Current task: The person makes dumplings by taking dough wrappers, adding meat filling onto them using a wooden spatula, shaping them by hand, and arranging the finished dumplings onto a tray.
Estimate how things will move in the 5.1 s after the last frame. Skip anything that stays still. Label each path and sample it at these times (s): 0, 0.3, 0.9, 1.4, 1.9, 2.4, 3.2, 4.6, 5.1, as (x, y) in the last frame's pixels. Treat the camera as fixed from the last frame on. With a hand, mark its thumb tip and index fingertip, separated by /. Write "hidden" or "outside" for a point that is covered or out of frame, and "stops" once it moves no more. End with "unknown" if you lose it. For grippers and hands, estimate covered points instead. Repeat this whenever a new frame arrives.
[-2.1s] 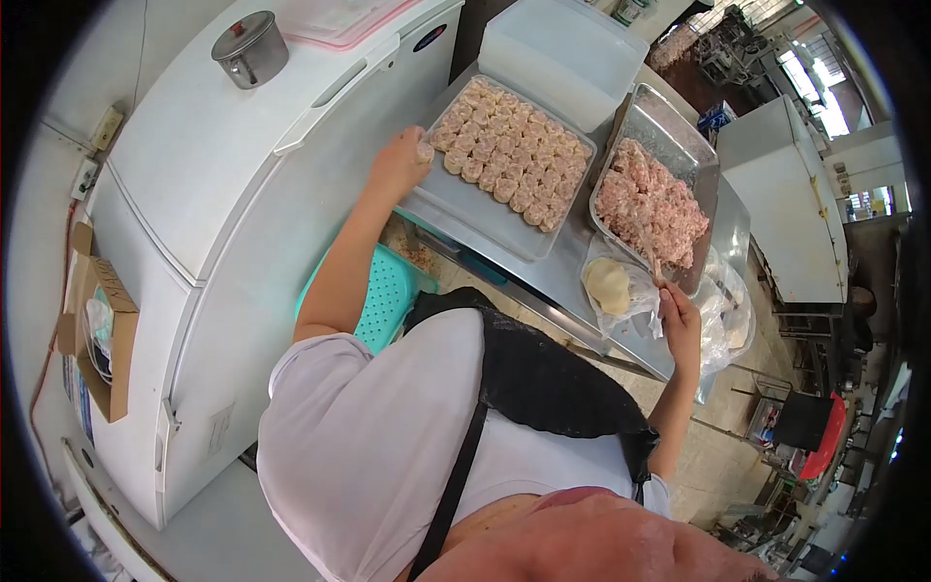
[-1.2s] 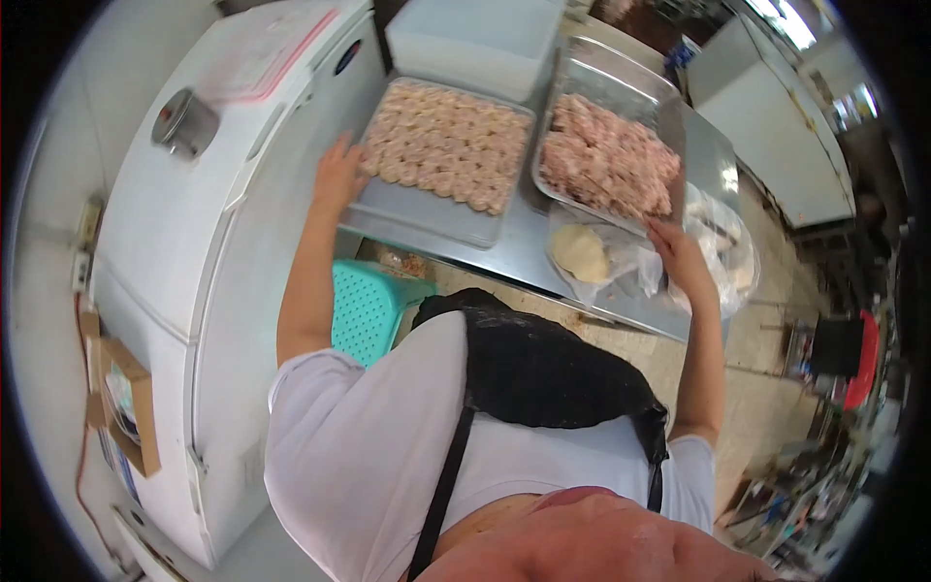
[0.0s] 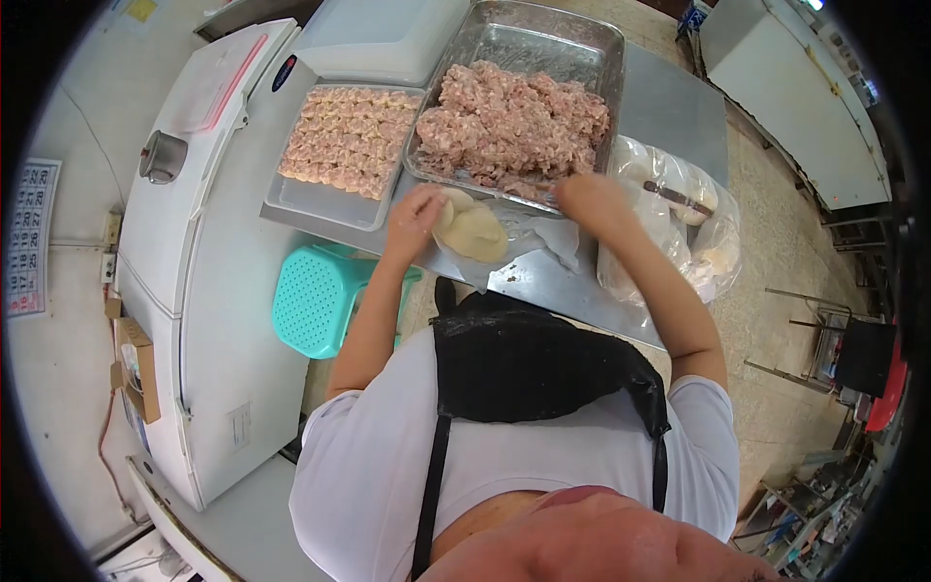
wooden spatula: (545, 189) (518, 191) (466, 165) (487, 127) (519, 137) (549, 159) (548, 167) (557, 161) (594, 161)
dumpling wrapper / meat dumpling: (454, 212) (396, 182) (325, 170) (441, 124) (469, 121) (477, 142) (511, 150) (514, 146) (496, 143)
left hand: (443, 200)/(450, 195) (382, 167)/(386, 155) (308, 157)/(322, 143) (402, 94)/(434, 87) (412, 78)/(459, 76) (426, 89)/(487, 91) (534, 177)/(544, 145) (530, 165)/(527, 118) (517, 171)/(510, 131)
right hand: (568, 189)/(576, 191) (541, 188)/(554, 199) (471, 170)/(488, 176) (486, 137)/(484, 144) (542, 156)/(546, 140) (582, 179)/(583, 164) (590, 192)/(583, 180) (603, 180)/(601, 166) (626, 189)/(624, 180)

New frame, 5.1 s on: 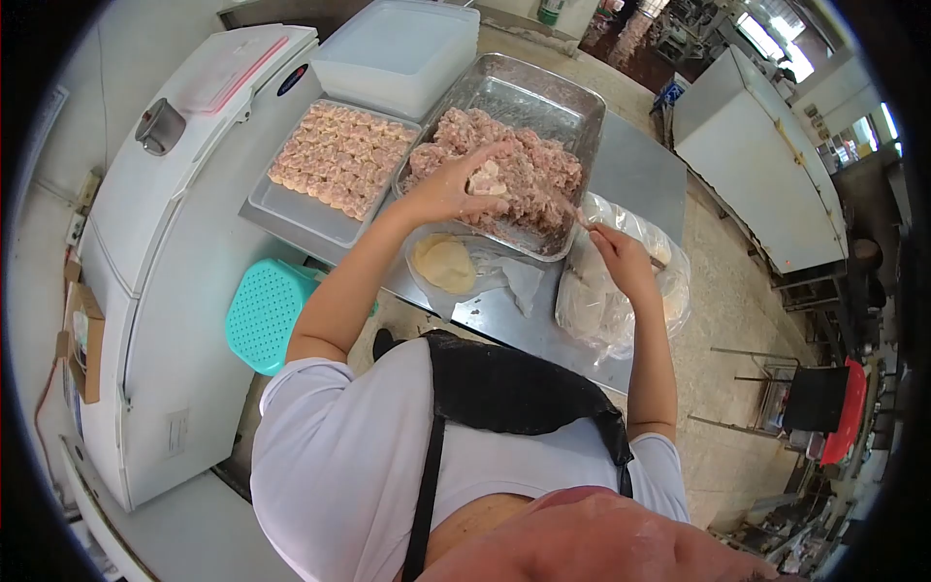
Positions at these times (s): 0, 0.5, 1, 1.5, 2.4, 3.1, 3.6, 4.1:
wooden spatula: (567, 208) (462, 212) (327, 230) (691, 440) (701, 176) (712, 185) (534, 183) (489, 181)
dumpling wrapper / meat dumpling: (487, 180) (421, 182) (298, 210) (349, 217) (367, 215) stops
left hand: (504, 205)/(500, 172) (429, 202)/(420, 178) (303, 233)/(305, 208) (345, 231)/(350, 194) (353, 216)/(358, 176) (341, 197)/(332, 173) (350, 207)/(351, 184) (350, 198)/(350, 179)
right hand: (593, 233)/(591, 227) (498, 237)/(502, 219) (357, 261)/(365, 245) (663, 449)/(686, 369) (680, 224)/(661, 203) (700, 205)/(678, 189) (551, 207)/(555, 199) (498, 196)/(512, 191)

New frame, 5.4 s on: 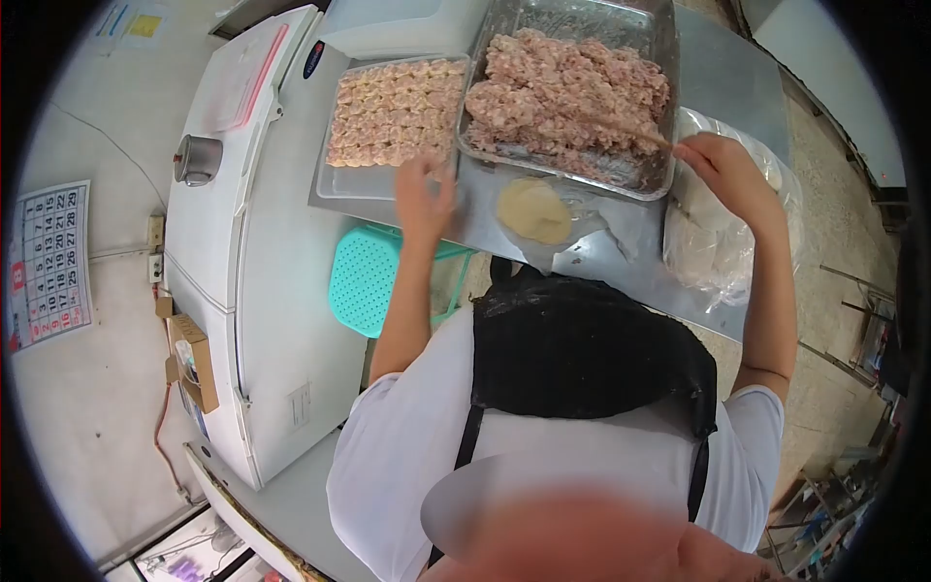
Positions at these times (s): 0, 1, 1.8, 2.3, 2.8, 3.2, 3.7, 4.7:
wooden spatula: (643, 137) (640, 170) (594, 174) (587, 168) (590, 170) (588, 168) (616, 168) (591, 163)
left hand: (461, 168)/(441, 157) (392, 175)/(377, 136) (345, 163)/(335, 142) (366, 167)/(357, 143) (377, 162)/(370, 137) (401, 170)/(391, 140) (412, 167)/(400, 129) (543, 210)/(544, 197)
right hand: (678, 144)/(684, 147) (667, 166)/(684, 175) (604, 171)/(624, 184) (599, 170)/(619, 184) (603, 172)/(622, 186) (605, 173)/(621, 186) (642, 170)/(655, 177) (621, 163)/(637, 174)

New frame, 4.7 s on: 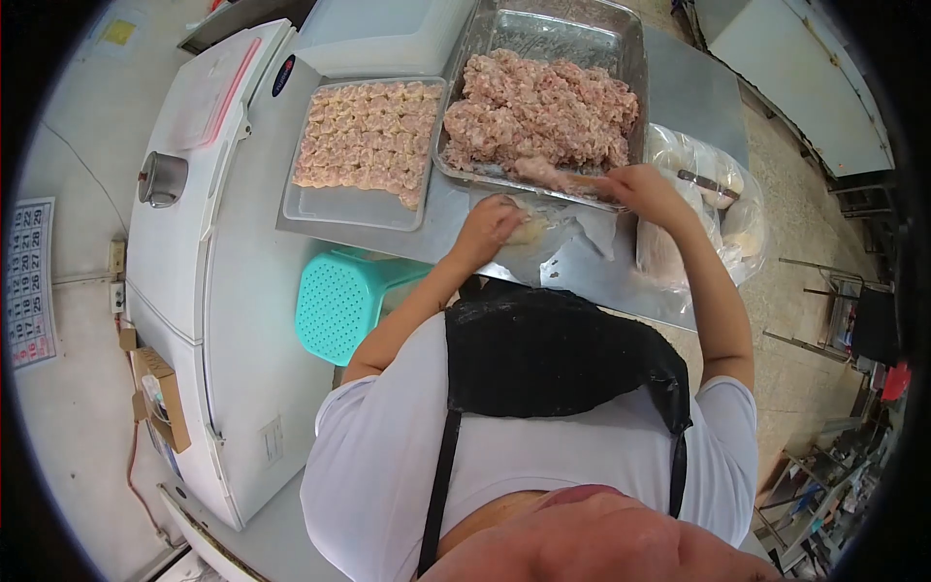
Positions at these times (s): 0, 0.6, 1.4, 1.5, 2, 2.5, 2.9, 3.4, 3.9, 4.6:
wooden spatula: (570, 179) (554, 146) (562, 131) (579, 131) (598, 154) (592, 153) (629, 165) (618, 147) (634, 166) (463, 210)
dumpling wrapper / meat dumpling: (524, 226) (471, 183) (498, 101) (511, 101) (535, 133) (555, 132) (587, 147) (550, 131) (570, 159) (408, 200)
left hand: (522, 227)/(523, 214) (461, 160)/(478, 150) (429, 67)/(504, 59) (427, 63)/(512, 50) (480, 91)/(528, 83) (494, 80)/(548, 86) (597, 163)/(605, 104) (566, 149)/(544, 115) (590, 182)/(590, 116) (449, 217)/(447, 170)
right hand: (600, 178)/(613, 188) (578, 158)/(575, 174) (588, 165)/(591, 144) (605, 162)/(607, 140) (644, 178)/(643, 163) (649, 179)/(646, 163) (678, 195)/(660, 187) (649, 173)/(644, 152) (677, 200)/(667, 180) (529, 248)/(533, 224)

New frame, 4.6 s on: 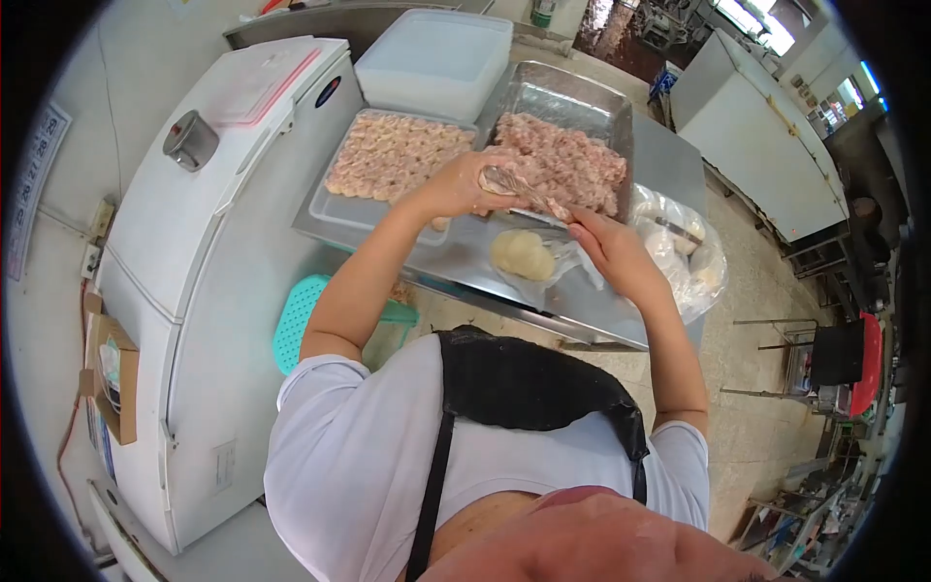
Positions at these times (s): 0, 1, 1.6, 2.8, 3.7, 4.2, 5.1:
wooden spatula: (532, 196) (568, 246) (614, 187) (583, 219) (575, 166) (609, 153) (590, 183)
dumpling wrapper / meat dumpling: (496, 180) (437, 229) stops
dumpling wrapper / meat dumpling: hidden hidden hidden (520, 195) (529, 147) (565, 139) (548, 172)
left hand: (518, 203)/(515, 173) (426, 229)/(438, 191) (519, 243)/(521, 221) (514, 194)/(525, 175) (502, 114)/(539, 118) (557, 122)/(562, 115) (559, 185)/(552, 165)
right hand: (581, 224)/(579, 214) (591, 282)/(591, 276) (637, 203)/(643, 206) (601, 220)/(611, 225) (607, 194)/(609, 182) (634, 187)/(629, 180) (620, 204)/(617, 192)

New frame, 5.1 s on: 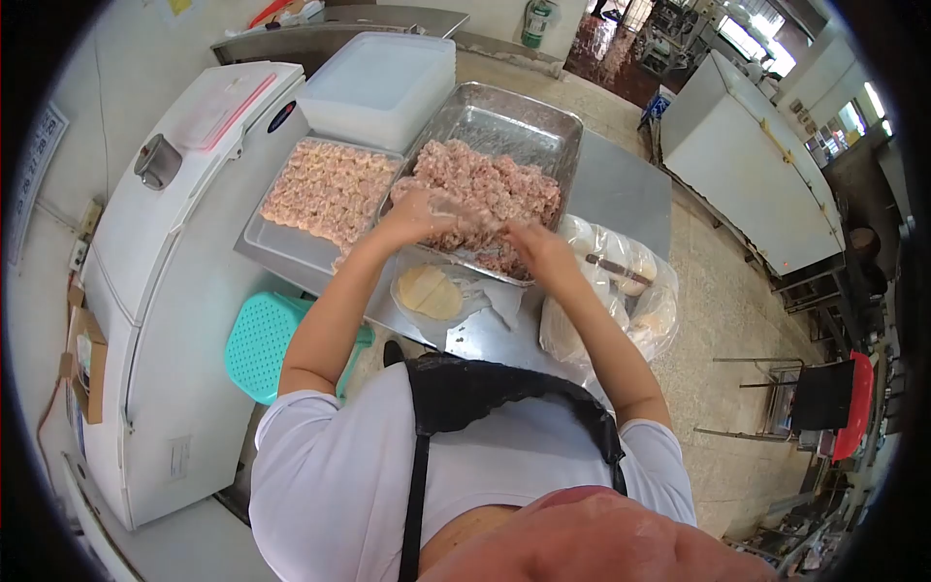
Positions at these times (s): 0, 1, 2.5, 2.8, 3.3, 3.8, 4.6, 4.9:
wooden spatula: (483, 220) (449, 209) (471, 245) (527, 248) (504, 268) (477, 256) (463, 192) (469, 183)
dumpling wrapper / meat dumpling: (441, 208) (389, 192) (330, 246) stops
round dough wrapper: hidden hidden hidden (423, 289) (437, 294) (422, 274) (389, 207) (428, 167)
left hand: (450, 222)/(450, 200) (395, 216)/(409, 173) (337, 247)/(331, 212) (364, 238)/(363, 228) (427, 277)/(425, 268) (417, 263)/(421, 263) (385, 190)/(408, 189) (386, 131)/(440, 133)
right hand: (518, 243)/(518, 229) (459, 246)/(469, 234) (502, 261)/(510, 265) (549, 248)/(561, 254) (526, 266)/(537, 268) (497, 251)/(510, 264) (464, 205)/(469, 225) (476, 202)/(472, 201)

